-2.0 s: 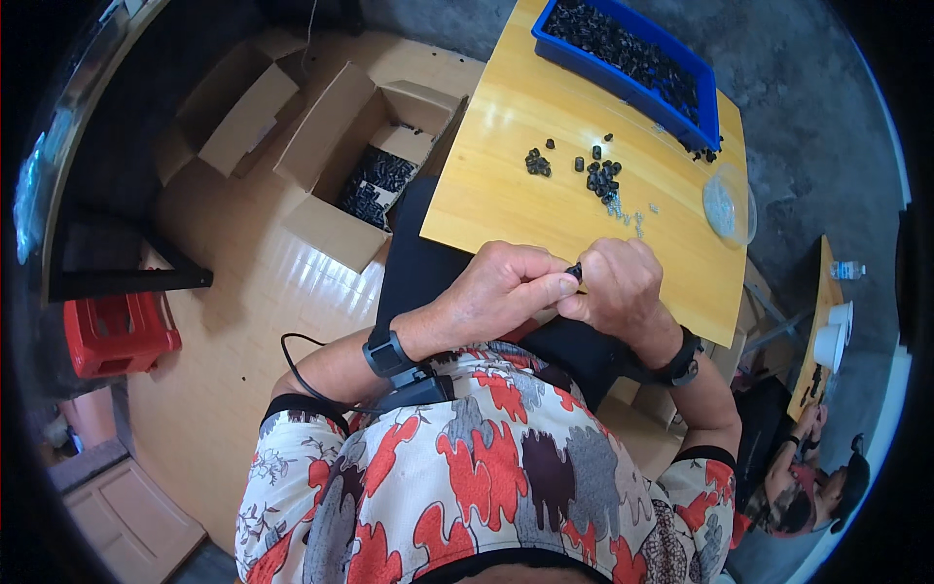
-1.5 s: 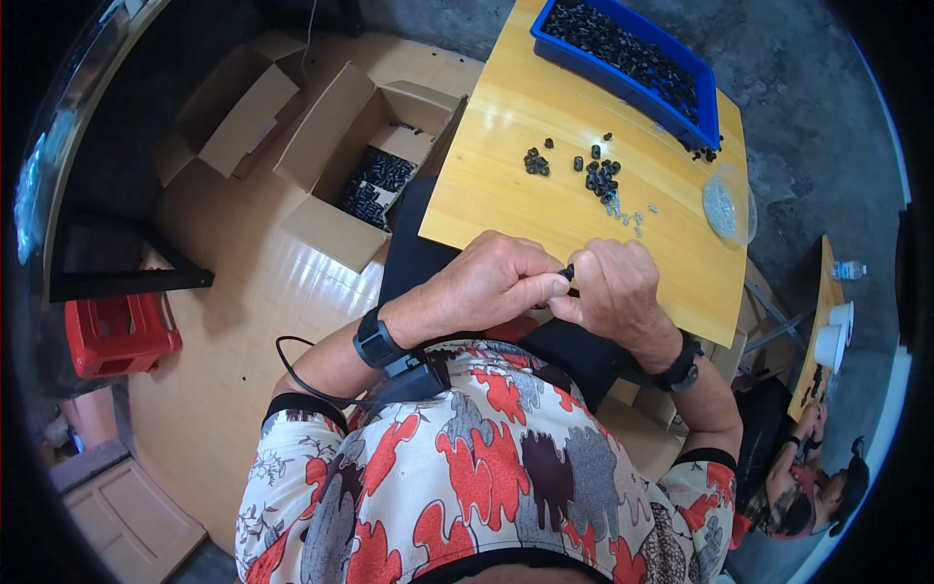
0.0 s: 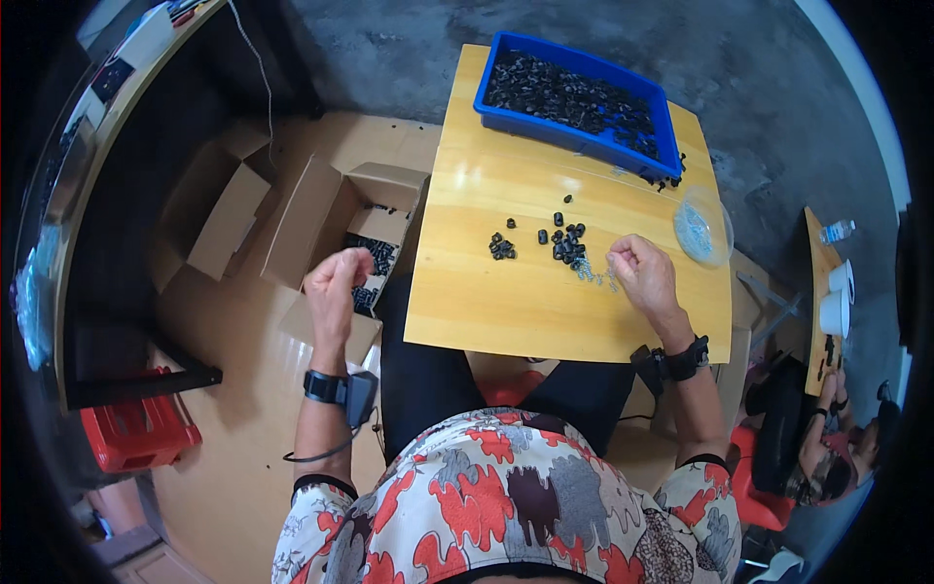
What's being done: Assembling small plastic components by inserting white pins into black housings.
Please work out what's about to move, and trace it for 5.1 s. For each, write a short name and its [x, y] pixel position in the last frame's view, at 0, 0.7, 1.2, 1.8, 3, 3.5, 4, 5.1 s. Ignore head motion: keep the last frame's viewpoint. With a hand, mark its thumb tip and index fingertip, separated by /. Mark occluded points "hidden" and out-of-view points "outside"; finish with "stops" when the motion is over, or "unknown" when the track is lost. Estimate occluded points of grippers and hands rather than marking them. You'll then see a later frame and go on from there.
black cylindrical housing: [558, 219] [558, 219] [561, 219] [565, 219] [519, 312] [516, 308] stops
left hand: [349, 251]/[370, 258] [509, 286]/[499, 320] [525, 300]/[532, 287] [519, 288]/[528, 282] [513, 318]/[516, 312] stops
right hand: [613, 258]/[619, 254] [618, 268]/[624, 266] [556, 217]/[561, 212] [573, 226]/[571, 216] [607, 292]/[615, 291] [618, 278]/[618, 277] [620, 282]/[627, 265] [619, 214]/[622, 190]

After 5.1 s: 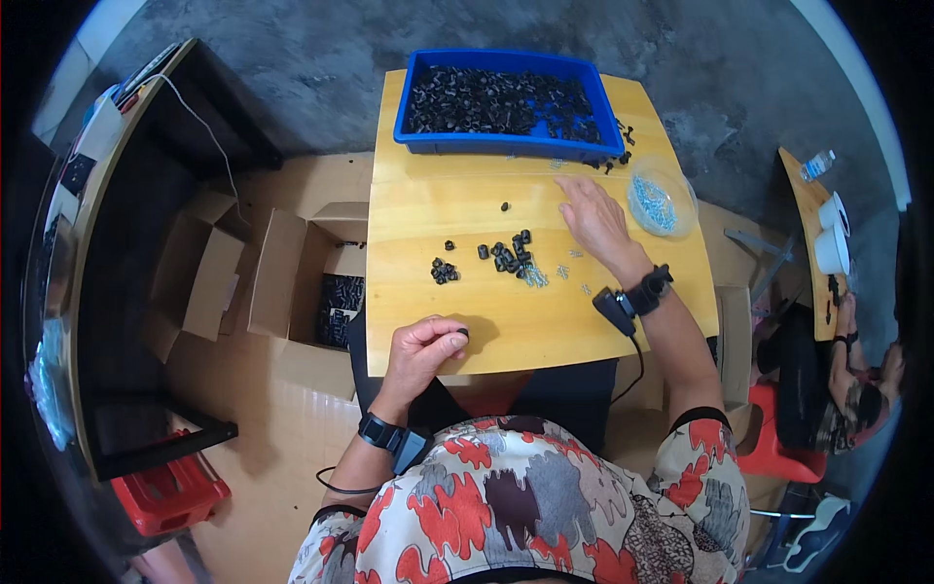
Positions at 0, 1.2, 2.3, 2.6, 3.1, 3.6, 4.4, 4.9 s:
black cylindrical housing: [463, 331] [465, 331] [468, 323] [483, 330] [498, 336] [485, 332] [481, 329] [477, 334]
small silvery spring: hidden [525, 205] [479, 265] [484, 331] [505, 333] [500, 334] [486, 334] hidden
left hand: [460, 336]/[466, 332] [459, 336]/[467, 332] [463, 330]/[470, 320] [484, 339]/[490, 325] [493, 349]/[497, 334] [476, 339]/[484, 317] [481, 340]/[485, 325] [478, 346]/[479, 335]
right hand: [565, 208]/[564, 183] [540, 209]/[535, 205] [482, 269]/[474, 262] [490, 330]/[486, 323] [511, 331]/[508, 326] [509, 331]/[507, 324] [493, 332]/[490, 330] [512, 245]/[513, 240]

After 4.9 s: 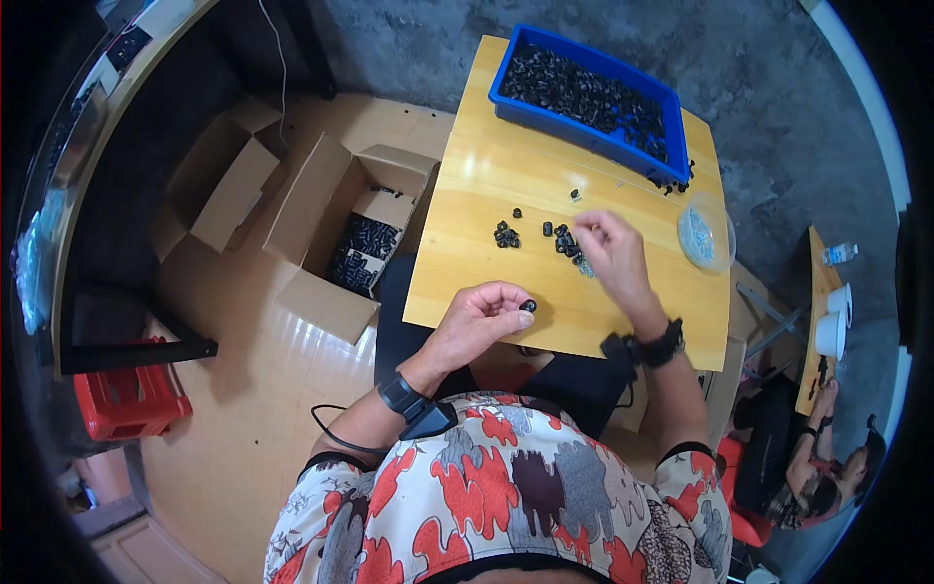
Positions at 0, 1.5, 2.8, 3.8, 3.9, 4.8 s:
black cylindrical housing: [528, 305] [541, 313] [547, 323] [541, 301] [540, 303] hidden
small black plastic plunger: [575, 193] [555, 311] hidden [547, 297] [545, 297] hidden
left hand: [527, 317]/[530, 306] [539, 325]/[542, 311] [537, 329]/[547, 324] [531, 293]/[545, 304] [529, 293]/[544, 307] [536, 312]/[550, 322]
right hand: [579, 232]/[580, 227] [552, 322]/[549, 303] [548, 333]/[537, 315] [525, 315]/[547, 291] [524, 315]/[548, 291] [526, 325]/[550, 303]

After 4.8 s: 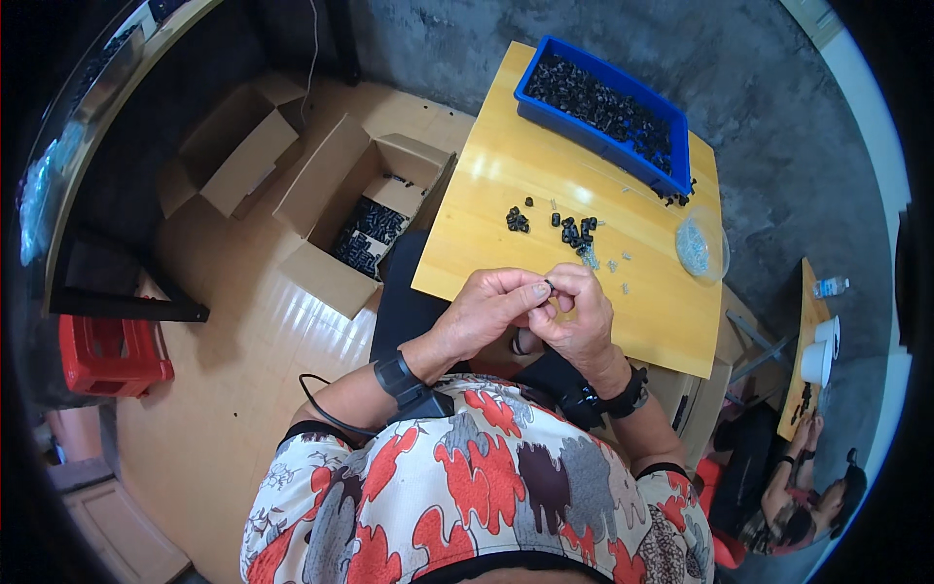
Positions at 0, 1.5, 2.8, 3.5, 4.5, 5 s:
black cylindrical housing: hidden [554, 299] [551, 301] [546, 304] [553, 278] [558, 289]
small black plastic plunger: hidden [557, 294] [562, 295] [552, 301] [556, 275] [563, 285]
left hand: [543, 286]/[555, 299] [547, 305]/[554, 318] [538, 305]/[547, 300] [537, 314]/[542, 312] [541, 275]/[553, 280] [544, 282]/[559, 294]
right hand: [531, 300]/[556, 279] [540, 313]/[558, 294] [569, 302]/[562, 284] [560, 307]/[554, 295] [543, 306]/[565, 263] [547, 296]/[567, 270]

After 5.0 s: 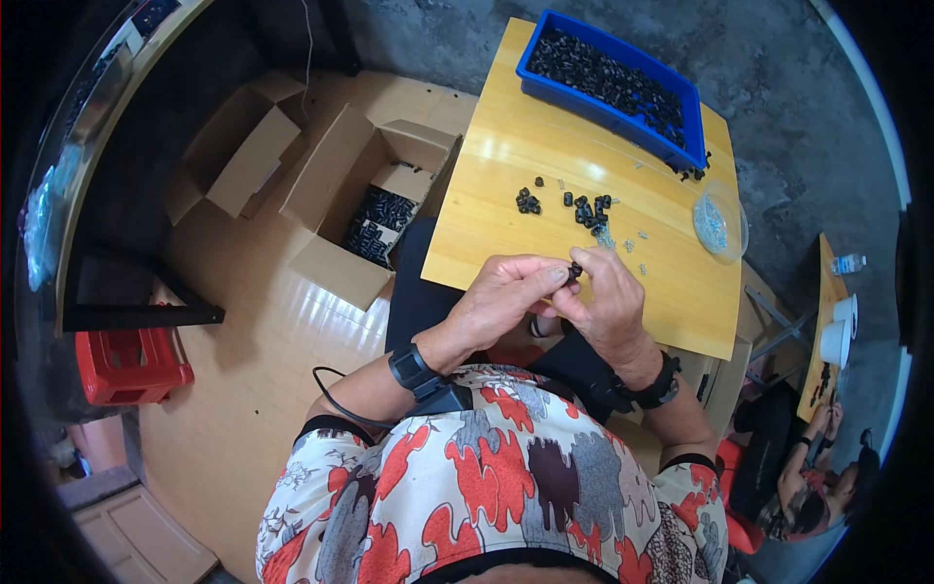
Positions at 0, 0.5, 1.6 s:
right hand: [560, 281]/[580, 253] [557, 276]/[577, 244] [549, 291]/[573, 283]

